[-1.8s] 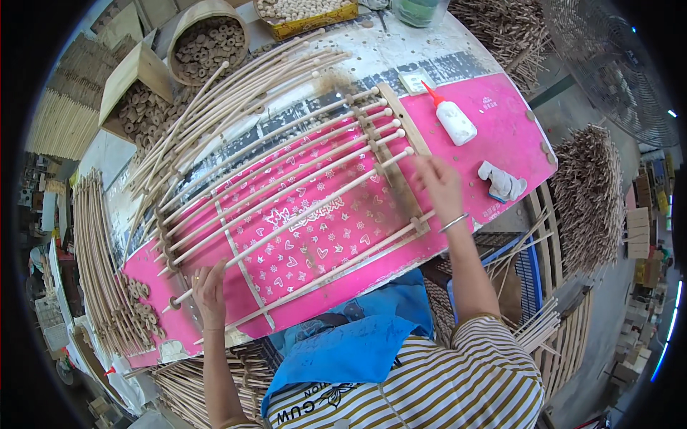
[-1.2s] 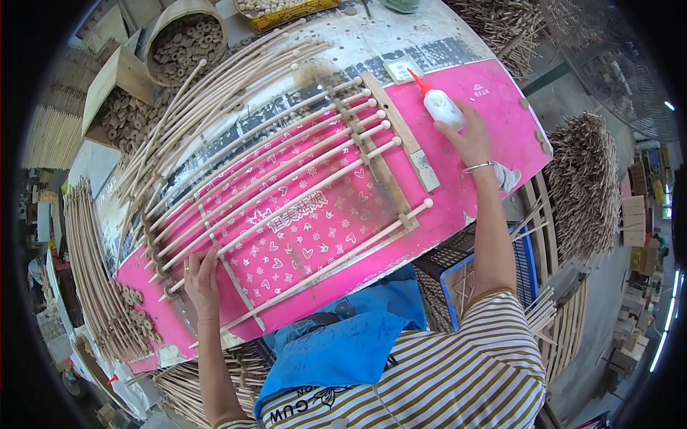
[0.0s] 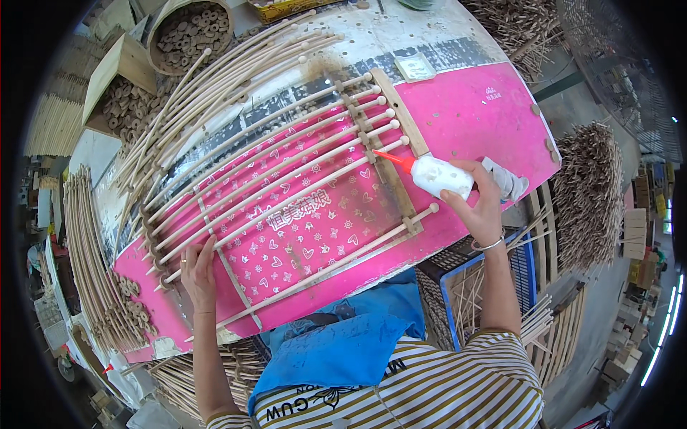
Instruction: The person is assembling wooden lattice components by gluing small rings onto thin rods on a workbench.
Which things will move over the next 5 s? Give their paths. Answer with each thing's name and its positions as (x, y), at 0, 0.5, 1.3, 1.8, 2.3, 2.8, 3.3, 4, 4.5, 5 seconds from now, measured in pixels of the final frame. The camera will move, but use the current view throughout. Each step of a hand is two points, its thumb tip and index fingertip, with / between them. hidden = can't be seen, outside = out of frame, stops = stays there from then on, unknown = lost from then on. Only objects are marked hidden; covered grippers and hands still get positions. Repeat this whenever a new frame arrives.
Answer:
white glue bottle with red nozzle: (440, 176) (470, 144) (448, 113) stops
ball-tipped wooden rod with rings: (279, 207) (277, 205) (270, 214) (268, 220) (275, 220) (271, 208) (268, 205) (266, 206) (264, 205) (254, 214)
left hand: (209, 254)/(211, 235) (210, 254)/(210, 236) (193, 265)/(194, 256) (190, 274)/(190, 265) (196, 268)/(196, 259) (204, 252)/(205, 241) (207, 247)/(207, 235) (208, 246)/(208, 234) (206, 247)/(207, 233) (221, 243)/(219, 229)
right hand: (445, 194)/(455, 165) (469, 158)/(482, 139) (374, 158)/(365, 147) (377, 158)/(364, 152) (383, 157)/(378, 167) (410, 147)/(407, 163) (307, 212)/(302, 199) (381, 155)/(374, 142) (376, 155)/(372, 144) (320, 191)/(308, 178)

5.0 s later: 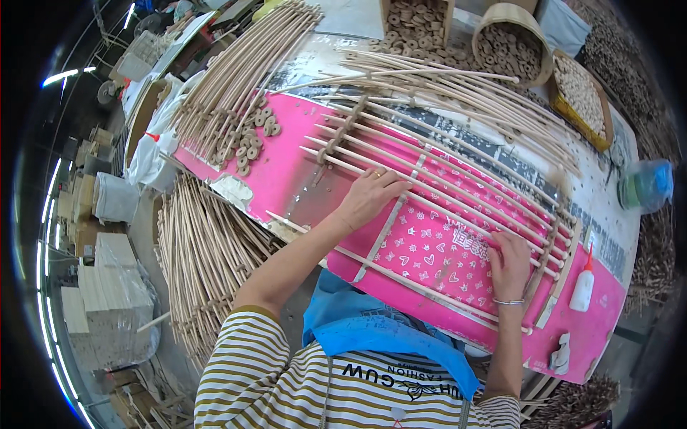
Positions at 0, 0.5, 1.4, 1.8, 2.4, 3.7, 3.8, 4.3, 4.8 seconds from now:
ball-tipped wooden rod with rings: (397, 277) (397, 277) (397, 277) (405, 275) (431, 225) (406, 223) (418, 222) (422, 212) (434, 221)
small brown ring: hidden hidden hidden hidden hidden (279, 174) (290, 162) (304, 159) (315, 167)
left hand: (396, 195)/(407, 186) (327, 168)/(333, 145) (257, 150)/(255, 138) (267, 134)/(267, 117) (280, 133)/(273, 123) (264, 167)/(276, 168) (280, 160)/(288, 161) (278, 169)/(277, 156) (309, 174)/(313, 157)
right hand: (494, 250)/(498, 235) (492, 242)/(494, 234) (438, 300)/(445, 283) (441, 299)/(443, 292) (460, 266)/(462, 259) (426, 242)/(435, 237) (440, 238)/(448, 236) (444, 229)/(451, 227) (457, 239)/(463, 235)

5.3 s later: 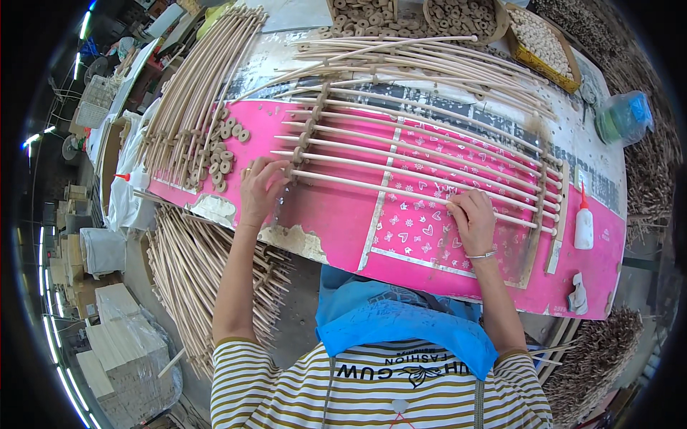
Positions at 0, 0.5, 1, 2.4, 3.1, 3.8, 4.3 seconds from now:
ball-tipped wooden rod with rings: (427, 177) (427, 177) (427, 177) (427, 177) (416, 163) (153, 294) (180, 286)
ball-tipped wooden rod with rings: (422, 196) (428, 198) (444, 205) (428, 194) (410, 182) (155, 288) (178, 288)
small brown ring: (289, 172) (306, 170) (339, 180) (288, 172) (295, 166) hidden hidden
left hand: (287, 180)/(286, 162) (353, 189)/(366, 163) (414, 204)/(431, 193) (412, 203)/(427, 185) (411, 188)/(419, 178) (163, 300)/(145, 284) (184, 286)/(177, 281)
right hand: (449, 205)/(455, 202) (438, 203)/(443, 199) (533, 242)/(542, 232) (477, 265)/(479, 260) (488, 256)/(487, 250) (493, 244)/(494, 236) (496, 254)/(497, 246)

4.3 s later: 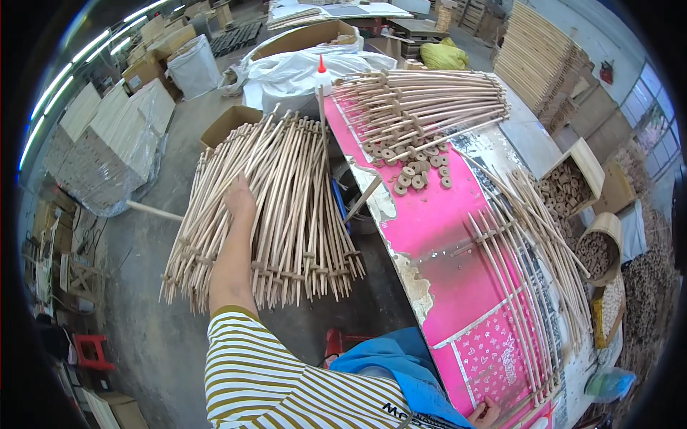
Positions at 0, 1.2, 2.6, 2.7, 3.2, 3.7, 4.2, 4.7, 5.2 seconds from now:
pair of ball-tipped wooden rods with rings: (515, 301) (509, 313) (225, 184) (227, 190) hidden hidden hidden hidden hidden
pair of ball-tipped wooden rods with rings: (534, 292) (534, 292) (534, 292) (534, 292) (534, 292) (534, 292) (520, 300) (530, 231) (542, 257)
left hand: (243, 185)/(242, 174) (492, 292)/(499, 292) (217, 201)/(214, 193) (218, 203)/(215, 197) (302, 171)/(303, 156) (506, 290)/(521, 291) (497, 276)/(505, 279) (506, 239)/(518, 238) (534, 271)/(540, 269)
right hand: (485, 402)/(490, 398) (475, 404)/(477, 402) (482, 407)/(484, 404) (482, 408)/(484, 405) (477, 403)/(479, 401) (471, 402)/(474, 400) (471, 400)/(475, 397) (482, 399)/(483, 395) (481, 397)/(483, 394)

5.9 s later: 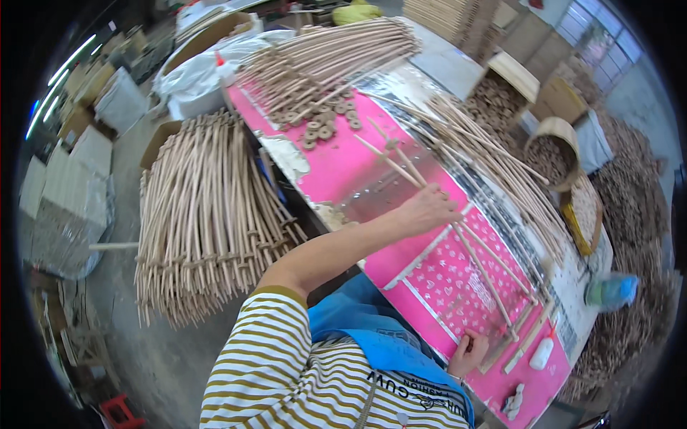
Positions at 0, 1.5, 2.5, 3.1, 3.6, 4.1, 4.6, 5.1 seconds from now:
pair of ball-tipped wooden rods with rings: (449, 214) (478, 253) (468, 246) (464, 233) (482, 245) (478, 247) (474, 239) (475, 238)
left hand: (447, 219)/(456, 219) (440, 208)/(453, 211) (459, 225)/(468, 225) (452, 206)/(463, 201) (394, 161)/(410, 155) (379, 153)/(393, 145) (387, 166)/(400, 159) (396, 169)/(407, 161)
right hand: (467, 337)/(468, 334) (483, 275)/(489, 267) (501, 282)/(502, 281) (502, 280)/(503, 277) (486, 285)/(493, 275) (483, 272)/(488, 271) (487, 279)/(492, 279) (490, 279)/(493, 279)

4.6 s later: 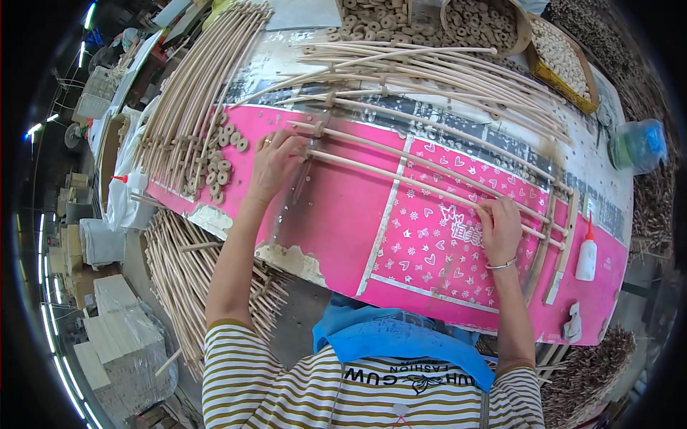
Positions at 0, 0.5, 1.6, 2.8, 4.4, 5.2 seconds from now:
pair of ball-tipped wooden rods with rings: (435, 178) (435, 176) (436, 174) (170, 317) hidden hidden
ball-tipped wooden rod with rings: (445, 129) (445, 129) (445, 129) (445, 129) (292, 224) (216, 258)
left hand: (298, 158)/(303, 143) (308, 155)/(312, 139) (373, 170)/(384, 152) (176, 324)/(173, 323) (238, 316)/(222, 302) (223, 253)/(213, 249)
right hand: (481, 210)/(486, 208) (484, 209)/(488, 207) (487, 219)/(489, 211) (429, 247)/(425, 244) (285, 285)/(254, 284) (522, 246)/(520, 233)

